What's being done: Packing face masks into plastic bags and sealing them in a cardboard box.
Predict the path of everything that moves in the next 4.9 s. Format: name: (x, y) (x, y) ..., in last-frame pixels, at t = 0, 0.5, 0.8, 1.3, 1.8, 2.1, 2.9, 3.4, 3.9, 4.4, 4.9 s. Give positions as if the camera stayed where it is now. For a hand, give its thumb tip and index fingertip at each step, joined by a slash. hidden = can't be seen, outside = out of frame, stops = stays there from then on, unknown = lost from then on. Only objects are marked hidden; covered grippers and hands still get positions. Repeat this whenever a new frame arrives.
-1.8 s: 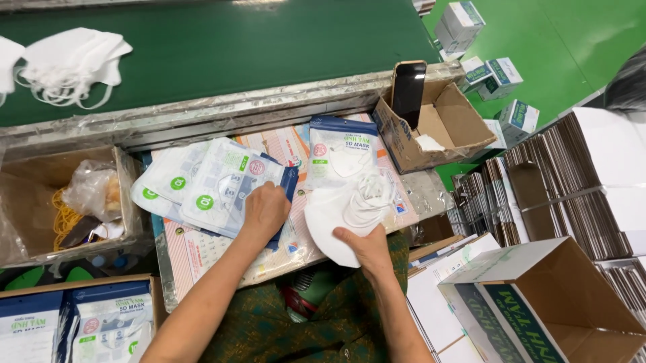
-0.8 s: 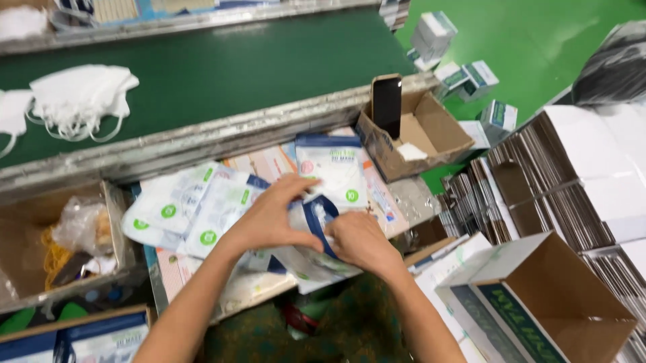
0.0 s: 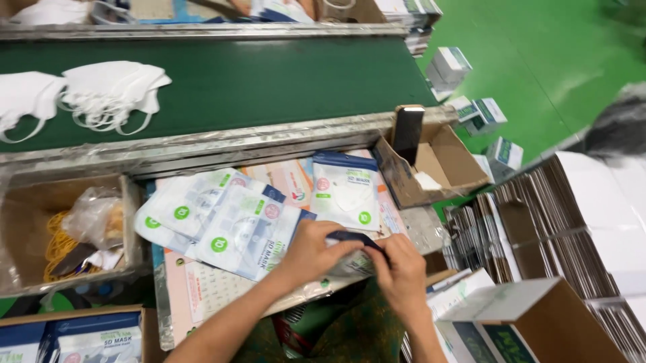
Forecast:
plastic mask bag with blue top: (350, 256) (343, 190) (338, 186) (358, 199) stops
stack of white face masks: (114, 93) (114, 93) (119, 87) (314, 209) (418, 229) (343, 236) (334, 267) (353, 258) (324, 256) (290, 238) (307, 241)
plastic mask bag with blue top: (250, 233) (250, 233) (250, 233) (250, 233) (250, 233) (250, 233) (250, 233) (246, 245) (230, 236) (272, 229) (298, 273)
left hand: (355, 240)/(352, 237) (239, 120)/(200, 63) (137, 108)/(126, 96) (295, 214)/(298, 199) (305, 257)/(312, 232) (333, 271)/(323, 237) (330, 284)/(321, 235) (311, 258)/(299, 238) (274, 243)/(271, 239) (263, 232)/(254, 206) (308, 250)/(302, 213)
right hand: (369, 250)/(378, 243) (356, 204)/(394, 176) (357, 207)/(378, 182) (345, 213)/(355, 171) (404, 241)/(416, 223) (355, 258)/(374, 232) (324, 272)/(331, 238) (338, 274)/(342, 250) (316, 269)/(324, 245) (287, 251)/(295, 231) (319, 264)/(318, 251)

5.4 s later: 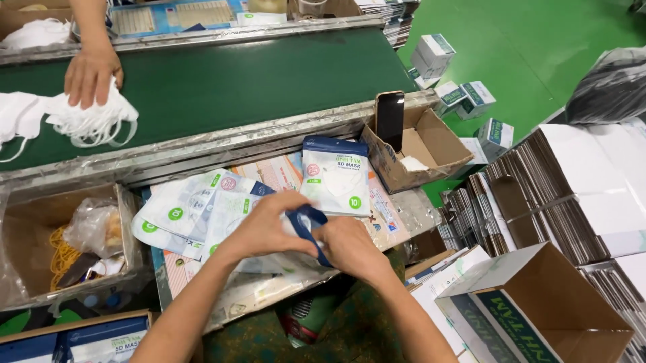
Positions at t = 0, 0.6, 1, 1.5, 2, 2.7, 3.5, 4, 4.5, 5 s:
plastic mask bag with blue top: (288, 247) (318, 233) (328, 238) (330, 177) (342, 171) (344, 177) stops
stack of white face masks: (16, 119) (16, 119) (16, 119) (16, 119) (16, 119) (16, 119) (228, 153) (383, 238) (312, 235) (317, 258)
left hand: (312, 244)/(306, 201) (325, 228)/(324, 221) (336, 226)/(337, 219) (306, 140)/(306, 144) (345, 193)/(309, 171) (226, 141)/(195, 105) (228, 168)/(229, 160) (273, 237)/(281, 218) (313, 262)/(310, 237) (324, 270)/(320, 232)
right hand: (317, 250)/(317, 243) (339, 230)/(340, 222) (347, 228)/(351, 222) (347, 194)/(382, 160) (368, 201)/(367, 201) (382, 234)/(377, 239) (322, 220)/(341, 172) (397, 240)/(401, 232) (340, 240)/(376, 202) (319, 262)/(324, 219)

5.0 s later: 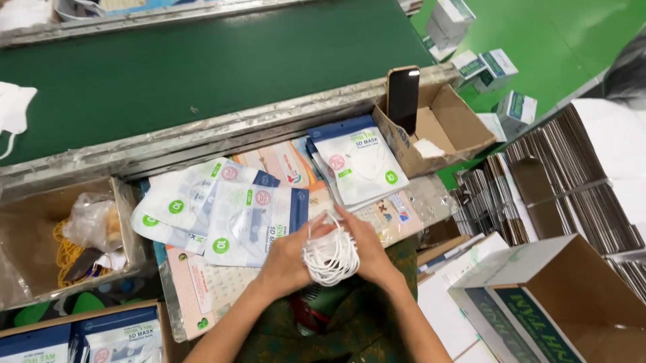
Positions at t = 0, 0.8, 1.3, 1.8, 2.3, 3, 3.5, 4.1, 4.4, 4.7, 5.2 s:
stack of white face masks: (330, 251) (351, 223) (352, 227) (349, 228) (333, 233) (340, 208) (355, 211) (353, 219) (352, 219) (362, 214) (340, 244)
plastic mask bag with blue top: (254, 225) (244, 212) (243, 201) (235, 207) (236, 204) (299, 245) (302, 244) (307, 250) (309, 251) (308, 220) (304, 217)
left hand: (337, 259)/(331, 219) (292, 215)/(286, 208) (287, 216)/(280, 210) (284, 218)/(276, 212) (285, 213)/(284, 213) (299, 209)/(300, 201) (300, 207)/(309, 198) (310, 216)/(319, 211) (315, 216)/(322, 213) (299, 201)/(294, 193) (344, 234)/(335, 187)
right hand: (331, 248)/(335, 203) (340, 240)/(349, 217) (337, 242)/(349, 216) (335, 245)/(347, 214) (321, 234)/(332, 208) (318, 215)/(328, 200) (336, 216)/(346, 189) (340, 222)/(343, 196) (340, 223)/(343, 198) (340, 225)/(352, 202) (354, 241)/(350, 223)

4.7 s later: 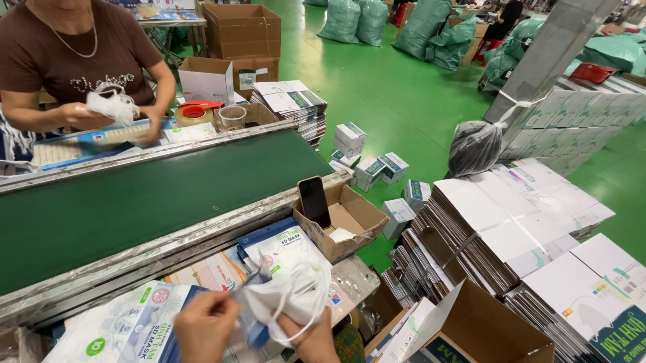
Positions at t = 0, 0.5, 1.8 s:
stack of white face masks: (288, 297) (264, 323) hidden
plastic mask bag with blue top: (245, 319) (235, 310) (269, 323)
left hand: (237, 304)/(232, 297) (276, 320)/(262, 279) (281, 313)/(278, 309)
right hand: (276, 317)/(286, 293) (287, 326)/(280, 309) (292, 310)/(288, 301)

